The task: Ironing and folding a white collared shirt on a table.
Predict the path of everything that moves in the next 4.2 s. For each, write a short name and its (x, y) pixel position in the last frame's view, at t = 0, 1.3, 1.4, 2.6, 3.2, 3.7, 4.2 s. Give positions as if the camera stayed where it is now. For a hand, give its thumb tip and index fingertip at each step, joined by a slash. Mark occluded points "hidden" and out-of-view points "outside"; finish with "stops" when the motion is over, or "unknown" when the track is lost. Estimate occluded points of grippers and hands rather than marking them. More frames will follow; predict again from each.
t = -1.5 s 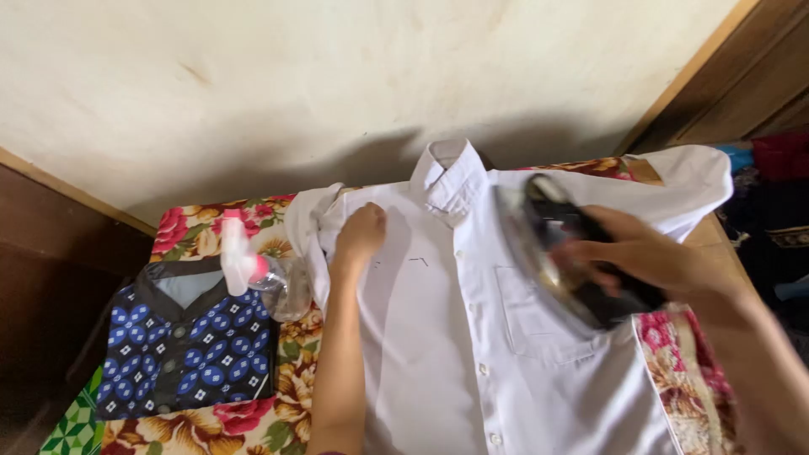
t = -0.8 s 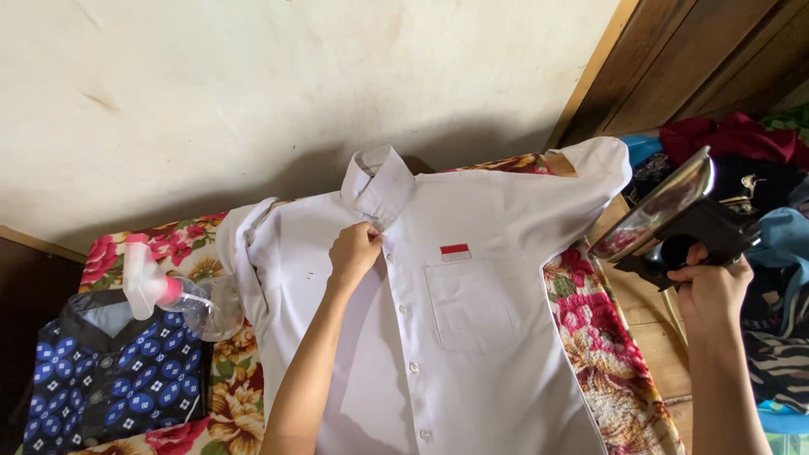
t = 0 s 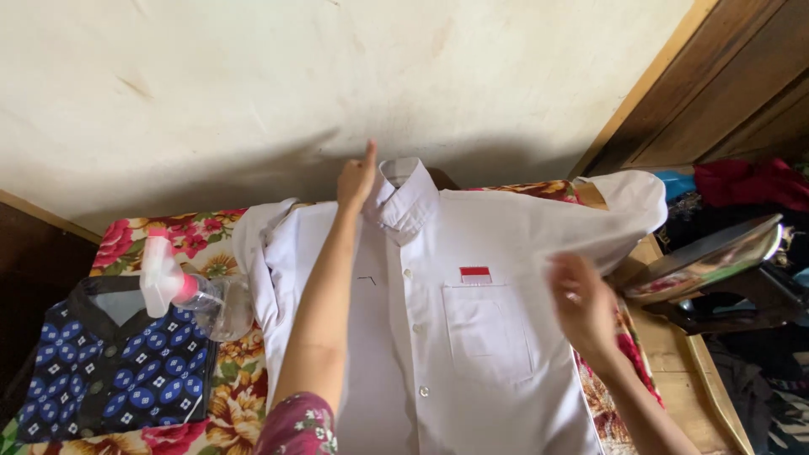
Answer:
white collared shirt: (417, 329) (413, 318) (413, 317) (400, 304) (399, 299) stops
left hand: (374, 146)/(370, 178) (355, 217)/(348, 225) (352, 212)/(357, 219) (364, 225)/(362, 207) (364, 238)/(386, 230) (392, 226)/(395, 218) (393, 226)/(387, 221)
right hand: (552, 283)/(553, 260) (468, 209)/(464, 214) (470, 204)/(462, 209) (446, 206)/(448, 177) (445, 212)/(422, 204) (426, 196)/(416, 188) (399, 223)/(405, 217)

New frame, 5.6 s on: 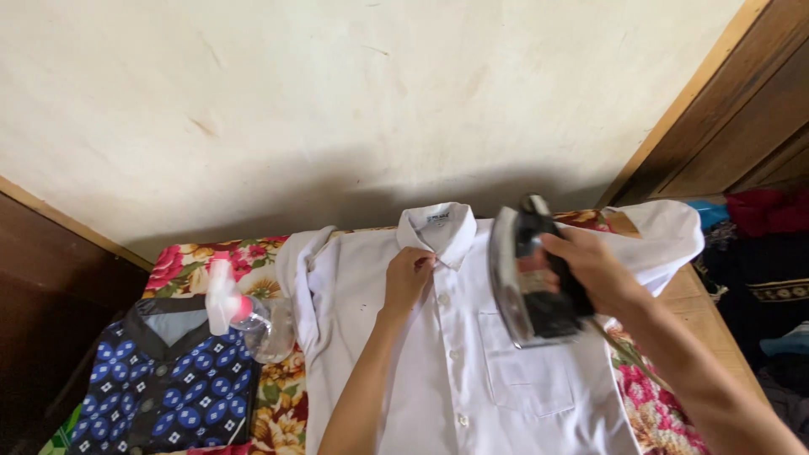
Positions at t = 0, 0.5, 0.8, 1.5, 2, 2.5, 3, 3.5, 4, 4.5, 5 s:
white collared shirt: (455, 354) (442, 329) (455, 344) (455, 344) (455, 344) (455, 344) (455, 344) (456, 351) (492, 364) (423, 399) (397, 395)
black and chrome iron: (537, 276) (473, 235) (474, 218) (452, 246) (443, 238) (605, 282) outside (789, 317) (779, 337) stops
left hand: (430, 260)/(431, 257) (429, 260)/(433, 254) (427, 255)/(428, 249) (386, 259)/(378, 256) (371, 263)/(363, 258) (385, 265)/(376, 258) (472, 251)/(469, 243) (499, 230)/(497, 223) (450, 236)/(425, 240) (349, 342)/(330, 344) (319, 388)/(308, 384)
right hand: (545, 236)/(545, 249) (473, 202)/(476, 214) (471, 180)/(472, 194) (428, 227)/(444, 233) (427, 203)/(444, 209) (597, 244)/(611, 249) outside (771, 339)/(781, 343) (631, 406)/(640, 387) (570, 393)/(567, 408) (563, 207)/(579, 190)

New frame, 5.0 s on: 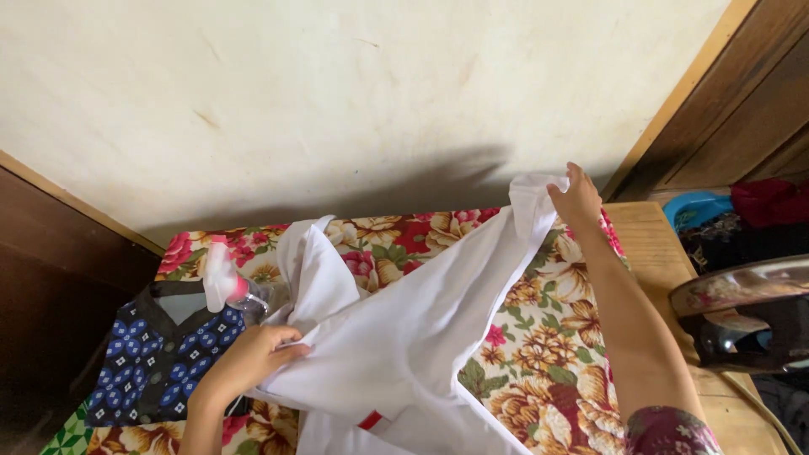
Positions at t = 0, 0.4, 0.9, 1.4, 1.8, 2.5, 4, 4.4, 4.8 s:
white collared shirt: (379, 360) (368, 372) (369, 370) (363, 365) (369, 364) (381, 364) (402, 350) (365, 377) (385, 351)
clear spray bottle with pink nozzle: (243, 292) (243, 292) (243, 292) (243, 292) (243, 292) (213, 242) (176, 222) stops
left hand: (307, 352)/(298, 349) (265, 367)/(261, 373) (411, 390)/(395, 372) (395, 412)/(400, 392) (404, 407)/(390, 397) (236, 236)/(206, 233) (281, 263)/(280, 229) outside (196, 336)/(168, 343)
right hand: (553, 185)/(570, 168) (593, 203)/(589, 203) (562, 214)/(560, 210) (561, 204)/(554, 200) (588, 191)/(586, 184) (518, 248)/(523, 246) (533, 236)/(522, 236) (624, 233)/(621, 246) (575, 241)/(597, 220)

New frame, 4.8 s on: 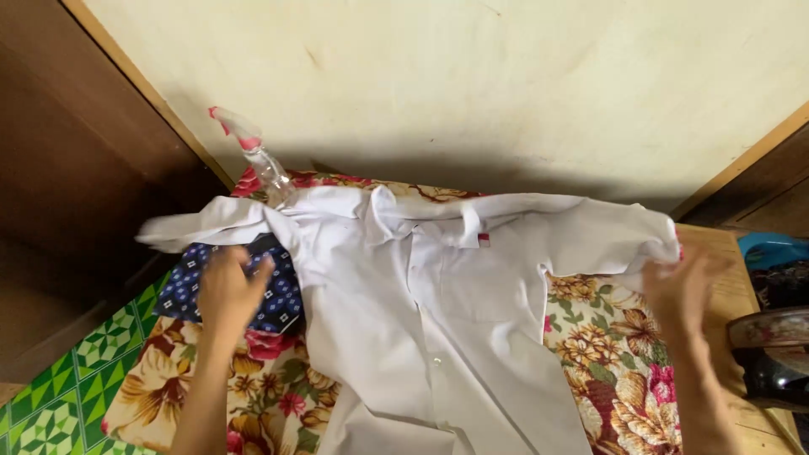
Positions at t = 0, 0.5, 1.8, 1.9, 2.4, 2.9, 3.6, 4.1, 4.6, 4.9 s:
white collared shirt: (432, 322) (408, 317) (370, 295) (373, 295) (364, 296) stops
black and chrome iron: (774, 358) (774, 358) (774, 358) (774, 358) (774, 358) (774, 358) (774, 358) (774, 358) (666, 277) (495, 255)
left hand: (270, 262)/(244, 262) (274, 326)/(275, 317) (362, 219)/(361, 201) (408, 233)/(399, 203) (418, 313)/(456, 278) (425, 321)/(464, 283) (487, 284)/(460, 237) (413, 232)/(415, 209) (402, 228)/(395, 218) (403, 224)/(401, 211)
right hand: (653, 262)/(682, 247) (528, 382)/(525, 363) (682, 216)/(687, 215) (689, 218)/(691, 216) (666, 264)/(659, 257) (677, 279)/(681, 279) (564, 268)/(577, 242) outside (689, 282)/(671, 301) (499, 250)/(496, 274)

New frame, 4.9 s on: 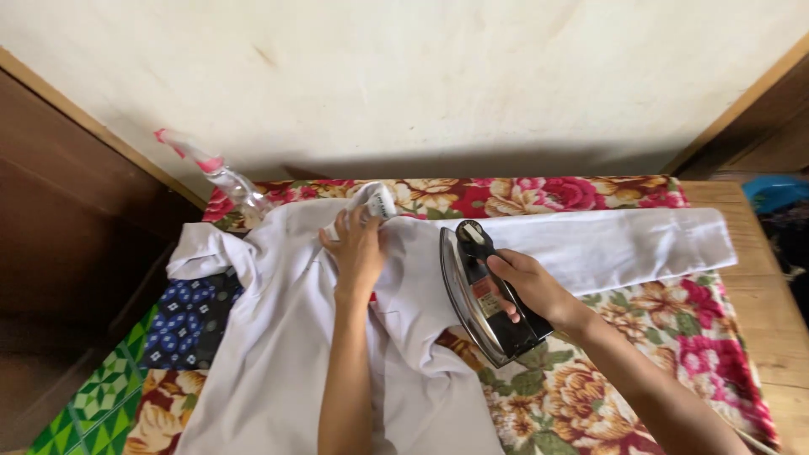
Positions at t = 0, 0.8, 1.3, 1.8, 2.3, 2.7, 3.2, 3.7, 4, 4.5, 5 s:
black and chrome iron: (490, 293) (436, 247) (446, 262) (477, 263) (484, 243) (530, 291) (519, 241) (497, 281) (505, 295) (605, 266) (579, 273)
left hand: (380, 234)/(376, 219) (378, 241)/(388, 228) (378, 244)/(387, 223) (415, 231)/(407, 212) (433, 252)/(420, 228) (440, 252)/(414, 227) (437, 247)/(410, 225) (395, 280)/(400, 238) (405, 311)/(404, 240) (408, 323)/(404, 240) (410, 291)/(415, 250)
right hand: (491, 256)/(491, 283) (429, 210)/(419, 222) (433, 235)/(447, 255) (465, 235)/(481, 249) (473, 210)/(487, 230) (527, 261)/(531, 277) (514, 203)/(516, 230) (487, 248)/(488, 257) (500, 264)/(498, 275) (614, 235)/(609, 246) (590, 239)/(583, 250)

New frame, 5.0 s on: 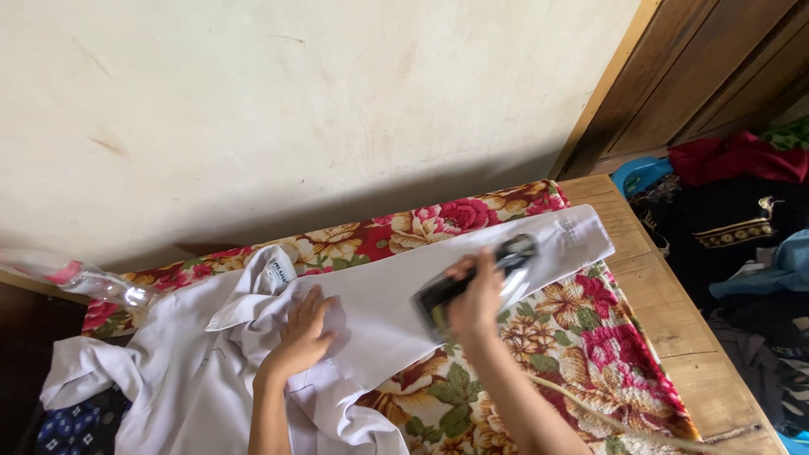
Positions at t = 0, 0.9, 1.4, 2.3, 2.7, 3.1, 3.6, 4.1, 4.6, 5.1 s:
black and chrome iron: (478, 287) (550, 230) (437, 291) (530, 212) (418, 271) (355, 312) (376, 332) (519, 259) (541, 238) (554, 271)
left hand: (336, 342)/(333, 298) (328, 340)/(313, 291) (319, 321)/(324, 291) (316, 319)/(317, 286) (301, 315)/(299, 283) (277, 313)/(257, 274) (305, 319)/(277, 277) (352, 297)/(327, 271) (351, 295)/(325, 274) (348, 293)/(312, 278)
right hand: (485, 248)/(482, 260) (565, 185)/(558, 197) (436, 250)/(433, 265) (546, 167)/(540, 178) (421, 227)/(418, 244) (330, 275)/(339, 291) (350, 314)/(360, 324) (511, 231)/(512, 235) (538, 204)/(544, 210) (554, 241)/(561, 249)

